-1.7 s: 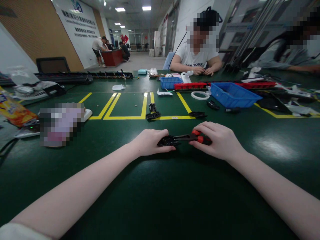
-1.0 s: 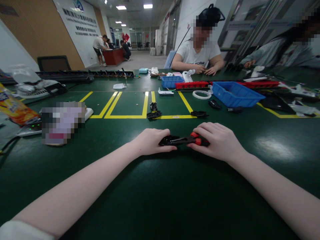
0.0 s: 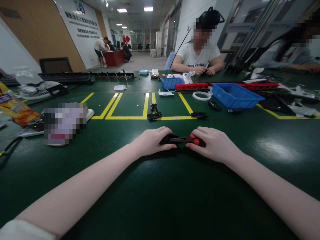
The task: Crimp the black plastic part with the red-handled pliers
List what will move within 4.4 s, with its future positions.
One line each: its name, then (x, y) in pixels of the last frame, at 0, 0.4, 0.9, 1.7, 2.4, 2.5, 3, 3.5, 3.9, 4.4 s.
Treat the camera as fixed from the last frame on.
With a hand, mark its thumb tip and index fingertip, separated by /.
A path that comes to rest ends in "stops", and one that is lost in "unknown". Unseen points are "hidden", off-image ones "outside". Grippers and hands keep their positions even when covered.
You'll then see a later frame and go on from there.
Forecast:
left hand: (175, 147)/(172, 136) (174, 144)/(176, 135) (174, 145)/(175, 136) (175, 145)/(176, 134) (174, 144)/(176, 132) (173, 144)/(177, 132) (170, 142)/(174, 134) (170, 141)/(174, 133) (170, 140)/(175, 132) (171, 140)/(174, 129)

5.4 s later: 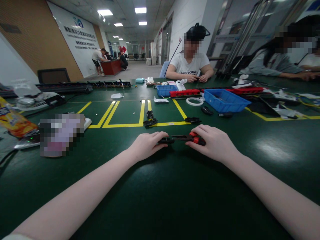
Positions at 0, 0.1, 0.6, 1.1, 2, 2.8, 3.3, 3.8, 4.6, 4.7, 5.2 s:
red-handled pliers: (191, 138) (191, 137) (189, 139) (186, 135) (184, 138) (184, 139) (183, 141) (184, 142) stops
black plastic part: (166, 141) (165, 141) (163, 142) (160, 139) (157, 138) (158, 137) (158, 139) (159, 143) stops
left hand: (166, 145)/(167, 137) (165, 145)/(166, 137) (164, 145)/(166, 140) (162, 143)/(163, 140) (161, 142)/(161, 140) (163, 143)/(163, 130) (165, 145)/(161, 136) (167, 149)/(156, 144) stops
right hand: (187, 143)/(192, 136) (187, 142)/(193, 135) (193, 146)/(191, 129) (191, 140)/(195, 132) (189, 144)/(190, 132) (187, 146)/(188, 134) (186, 147)/(187, 137) (188, 148)/(188, 138) stops

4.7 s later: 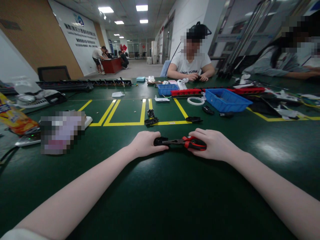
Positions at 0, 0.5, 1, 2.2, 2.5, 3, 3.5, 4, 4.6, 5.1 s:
right hand: (190, 149)/(189, 138) (191, 149)/(189, 138) (190, 147)/(189, 134) (190, 148)/(189, 136) (188, 149)/(188, 137) (192, 142)/(188, 136) (188, 150)/(188, 136) stops

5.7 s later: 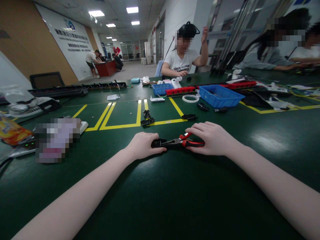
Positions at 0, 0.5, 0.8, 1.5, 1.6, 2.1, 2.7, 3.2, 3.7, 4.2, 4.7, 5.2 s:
red-handled pliers: (182, 141) (184, 138) (182, 139) (184, 136) (184, 137) (181, 139) (183, 135) (181, 136) (183, 135) (186, 135) (188, 138) (187, 141)
left hand: (166, 149)/(155, 145) (166, 148)/(156, 144) (165, 149)/(156, 144) (165, 149)/(159, 143) (165, 149)/(159, 142) (166, 149)/(159, 142) (165, 149)/(162, 141) (163, 140)/(162, 141) (161, 140)/(159, 142) (157, 141)/(163, 137) (156, 149)/(163, 141) (158, 149)/(163, 139)

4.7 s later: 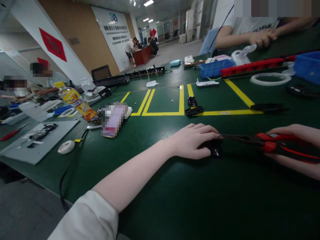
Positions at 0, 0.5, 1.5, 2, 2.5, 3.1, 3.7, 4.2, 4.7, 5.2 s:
red-handled pliers: (265, 142) (268, 148) (266, 154) (267, 155) (267, 156) (267, 158) (266, 156) (267, 156) (267, 157) (264, 151)
left hand: (210, 149)/(222, 140) (214, 149)/(222, 137) (219, 158)/(208, 146) (219, 159)/(207, 147) stops
right hand: (267, 157)/(268, 135) (277, 162)/(267, 140) (275, 167)/(273, 146) (277, 167)/(275, 148) (277, 168)/(274, 148) (278, 168)/(272, 149) (276, 167)/(271, 148) (276, 168)/(271, 148) (277, 169)/(271, 150) (274, 162)/(273, 141)

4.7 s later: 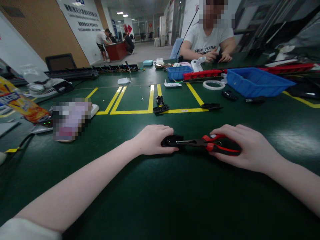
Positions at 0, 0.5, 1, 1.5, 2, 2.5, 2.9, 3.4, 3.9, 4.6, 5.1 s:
red-handled pliers: (208, 143) (206, 139) (209, 135) (206, 139) (203, 143) (204, 143) (202, 144) (200, 143) stops
left hand: (177, 150)/(169, 141) (178, 150)/(169, 141) (177, 148)/(168, 137) (174, 149)/(173, 137) (177, 158)/(168, 141) (176, 163)/(186, 129) (176, 160)/(180, 138) (176, 159)/(183, 139) (176, 159)/(183, 139) (177, 158)/(183, 139) (176, 150)/(175, 135)
right hand: (213, 150)/(210, 137) (211, 146)/(211, 130) (213, 142)/(214, 125) (212, 144)/(211, 126) (208, 149)/(207, 131) (208, 150)/(206, 132) (208, 152)/(206, 135) (206, 152)/(203, 134) (205, 151)/(203, 134) (204, 153)/(201, 137) (204, 151)/(204, 135)

